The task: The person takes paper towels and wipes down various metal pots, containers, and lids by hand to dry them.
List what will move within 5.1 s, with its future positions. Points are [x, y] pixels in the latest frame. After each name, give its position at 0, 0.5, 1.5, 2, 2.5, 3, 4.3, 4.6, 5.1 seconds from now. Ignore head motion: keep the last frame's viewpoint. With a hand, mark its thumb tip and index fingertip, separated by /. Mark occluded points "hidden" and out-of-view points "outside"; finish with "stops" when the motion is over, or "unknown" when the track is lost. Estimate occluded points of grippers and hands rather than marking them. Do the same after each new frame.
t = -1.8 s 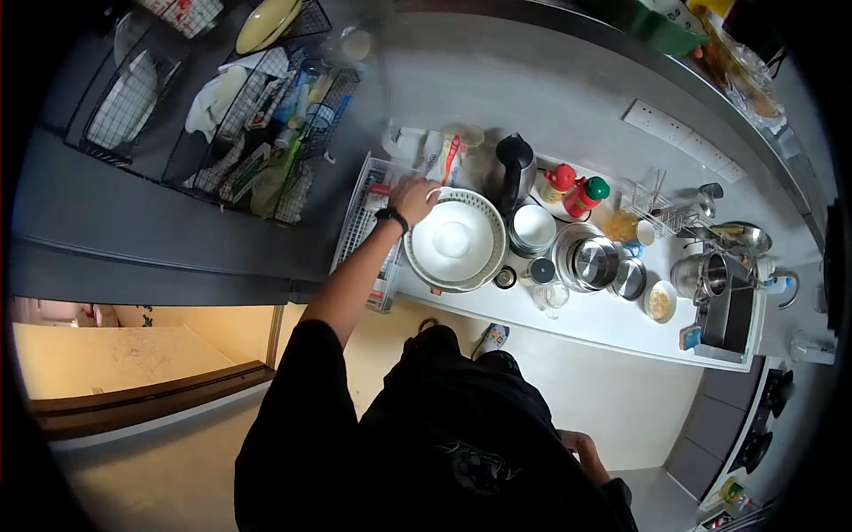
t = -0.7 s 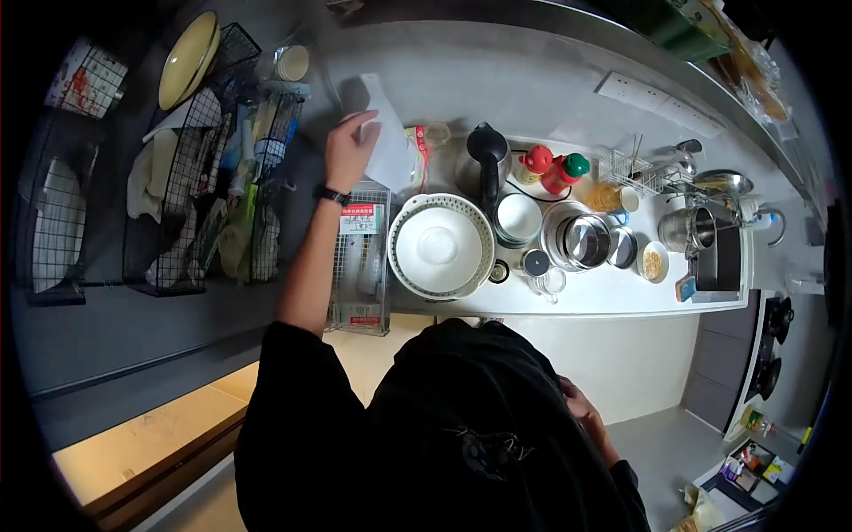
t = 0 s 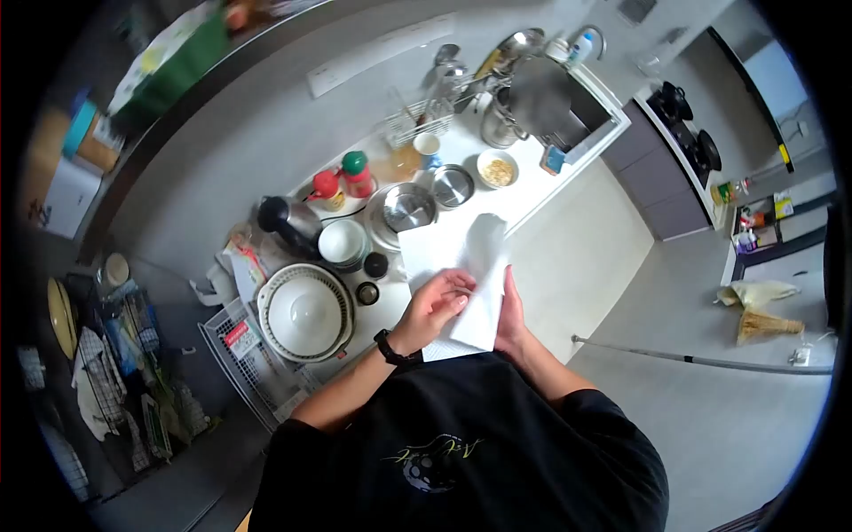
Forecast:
white paper towel: [457, 283] [585, 247] [482, 213] [387, 280] [380, 231] [442, 141] [666, 100] [688, 104] [632, 79]
straight-sided stainless steel pot: [409, 207] [409, 207] [409, 207] [409, 210] [412, 200] [450, 151] [634, 128] [651, 129] [654, 99]
left hand: [465, 301]/[473, 282] [616, 237]/[625, 245] [469, 236]/[476, 228] [372, 304]/[375, 287] [355, 254]/[355, 235] [410, 161]/[412, 152] [654, 121]/[656, 102] [674, 114]/[675, 102] [618, 70]/[616, 68]
right hand: [508, 268]/[460, 275] [601, 258]/[589, 251] [492, 227]/[472, 224] [428, 197]/[430, 186] [433, 189]/[427, 179] [454, 161]/[446, 150] [635, 123]/[634, 124] [654, 126]/[650, 124] [655, 102]/[650, 100]

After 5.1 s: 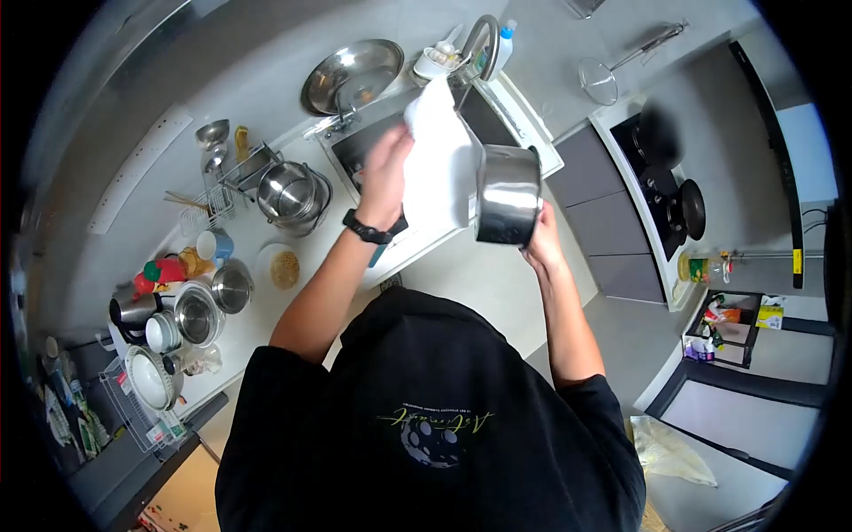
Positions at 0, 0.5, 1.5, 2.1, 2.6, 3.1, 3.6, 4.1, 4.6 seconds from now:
white paper towel: [437, 160] [504, 127] [495, 123] [427, 143] [416, 155] [484, 118] [435, 86] [515, 101] [505, 59]
straight-sided stainless steel pot: [507, 194] [521, 173] [539, 142] [473, 155] [472, 139] [500, 137] [482, 135] [509, 98] [506, 110]
left hand: [409, 138]/[420, 127] [495, 149]/[493, 100] [497, 123]/[517, 121] [438, 170]/[453, 147] [431, 163]/[441, 143] [498, 132]/[457, 98] [461, 93]/[465, 102] [491, 138]/[533, 94] [510, 67]/[488, 58]
right hand: [513, 198]/[503, 191] [498, 155]/[490, 141] [537, 111]/[529, 102] [518, 127]/[489, 148] [507, 155]/[501, 85] [498, 184]/[476, 85] [499, 168]/[475, 93] [515, 136]/[491, 48] [512, 142]/[491, 71]

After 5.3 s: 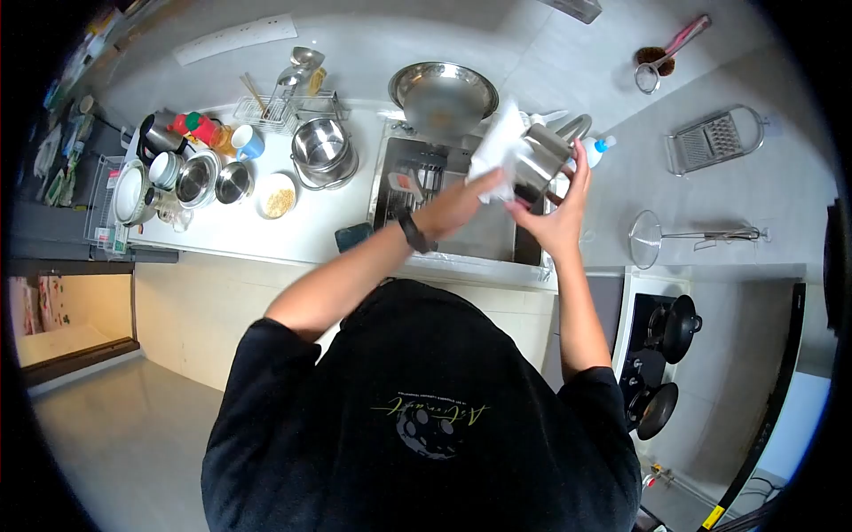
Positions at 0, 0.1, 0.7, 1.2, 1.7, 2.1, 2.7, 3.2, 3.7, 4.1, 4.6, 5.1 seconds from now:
white paper towel: [497, 152] [521, 186] [496, 171] [567, 173] [559, 146] [555, 156] [566, 164] [547, 170] [536, 174] [531, 179] [495, 172] [518, 179]
straight-sided stainless steel pot: [535, 168] [543, 167] [584, 190] [559, 188] [537, 207] [532, 207] [537, 206] [514, 220] [474, 204] [489, 237] [523, 235] [529, 219]
left hand: [497, 175]/[507, 167] [513, 196]/[519, 166] [487, 169]/[491, 139] [565, 270]/[582, 186] [566, 207]/[565, 162] [550, 247]/[568, 171] [561, 254]/[569, 167] [503, 164]/[521, 182] [416, 178]/[446, 178] [432, 204]/[484, 193] [488, 296]/[499, 184] [509, 270]/[521, 184]
right hand: [509, 204]/[576, 142] [532, 199]/[563, 147] [629, 226]/[586, 168] [604, 211]/[558, 172] [534, 254]/[553, 171] [500, 252]/[576, 164] [510, 255]/[571, 168] [513, 265]/[533, 193] [557, 189]/[524, 180] [542, 194]/[531, 181] [539, 296]/[553, 177] [502, 258]/[566, 168]

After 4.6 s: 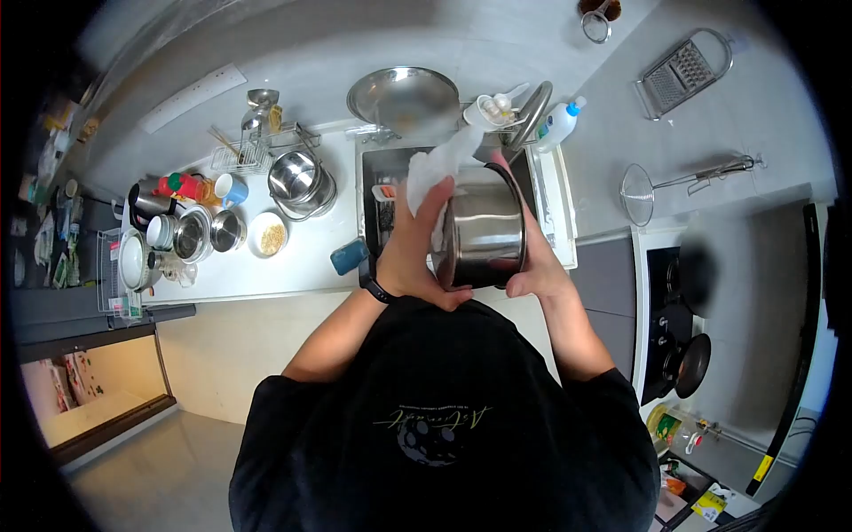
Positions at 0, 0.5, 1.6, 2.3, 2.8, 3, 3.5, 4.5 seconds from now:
white paper towel: [439, 169] [461, 171] [465, 196] [456, 267] [490, 200] [486, 233] [450, 252] [471, 222]
straight-sided stainless steel pot: [481, 226] [484, 208] [483, 207] [503, 207] [508, 211] [511, 208] [494, 225] [489, 214]
left hand: [465, 294]/[445, 180] [478, 264]/[464, 176] [445, 289]/[478, 218] [479, 297]/[478, 247] [468, 261]/[490, 225] [488, 300]/[498, 247] [470, 222]/[488, 216] [458, 255]/[477, 230]
right hand: [502, 288]/[503, 157] [469, 253]/[510, 145] [516, 248]/[502, 166] [498, 265]/[532, 164] [535, 260]/[529, 162] [512, 264]/[542, 157] [505, 269]/[493, 223] [525, 250]/[484, 195]

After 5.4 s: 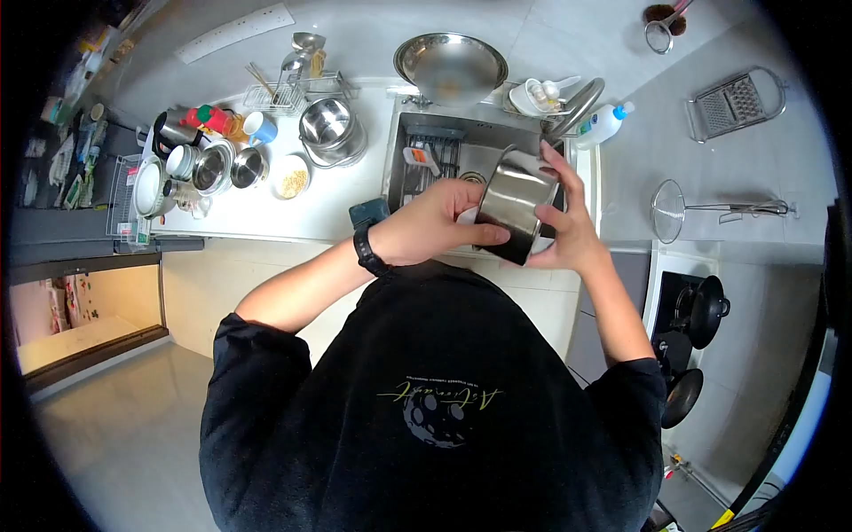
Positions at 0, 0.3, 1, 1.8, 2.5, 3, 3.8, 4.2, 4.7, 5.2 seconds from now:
white paper towel: [469, 215] [510, 211] [496, 229] [434, 151] [534, 170] [525, 136] [499, 174] [516, 108] [504, 137] [539, 126]
straight-sided stainless steel pot: [518, 205] [528, 189] [544, 182] [546, 179] [529, 168] [535, 178] [525, 185] [514, 166] [525, 150] [517, 164]
left hand: [508, 235]/[517, 222] [483, 242]/[523, 224] [503, 253]/[524, 197] [365, 144]/[431, 114] [526, 290]/[531, 174] [518, 258]/[534, 161] [474, 209]/[511, 193] [484, 140]/[524, 114] [489, 183]/[519, 149] [511, 173]/[551, 145]
right hand: [512, 256]/[534, 205] [602, 218]/[546, 179] [521, 249]/[575, 141] [594, 177]/[530, 143] [610, 184]/[551, 135] [608, 182]/[556, 142] [571, 196]/[528, 162] [505, 179]/[559, 116] [508, 178]/[563, 117] [507, 200]/[538, 115]

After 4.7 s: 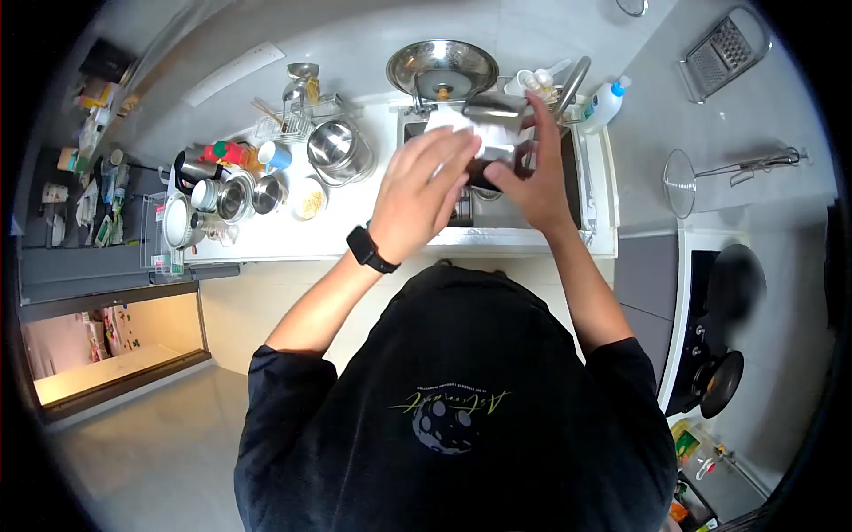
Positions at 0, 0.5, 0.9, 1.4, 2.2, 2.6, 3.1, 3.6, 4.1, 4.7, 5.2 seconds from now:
white paper towel: [463, 133] [487, 114] [449, 96] [465, 139] [439, 195] [427, 167] [411, 180] [372, 161] [389, 198] [567, 285] [578, 359]
straight-sided stainless steel pot: [494, 141] [486, 156] [473, 148] [486, 126] [425, 191] [407, 216] [345, 180] [297, 170] [347, 181] [541, 325] [519, 334]
left hand: [459, 179]/[478, 142] [470, 167]/[503, 131] [427, 136]/[447, 98] [452, 163]/[450, 123] [445, 220]/[436, 191] [395, 207]/[388, 162] [303, 172]/[312, 150] [270, 183]/[266, 158] [329, 204]/[314, 165] [527, 348]/[540, 327] [451, 350]/[489, 334]
right hand: [479, 173]/[530, 101] [476, 194]/[502, 104] [472, 191]/[506, 97] [468, 177]/[521, 89] [446, 214]/[433, 160] [428, 171]/[421, 152] [401, 171]/[385, 171] [363, 184]/[377, 149] [396, 239]/[373, 225] [584, 295]/[566, 277] [563, 381]/[584, 353]

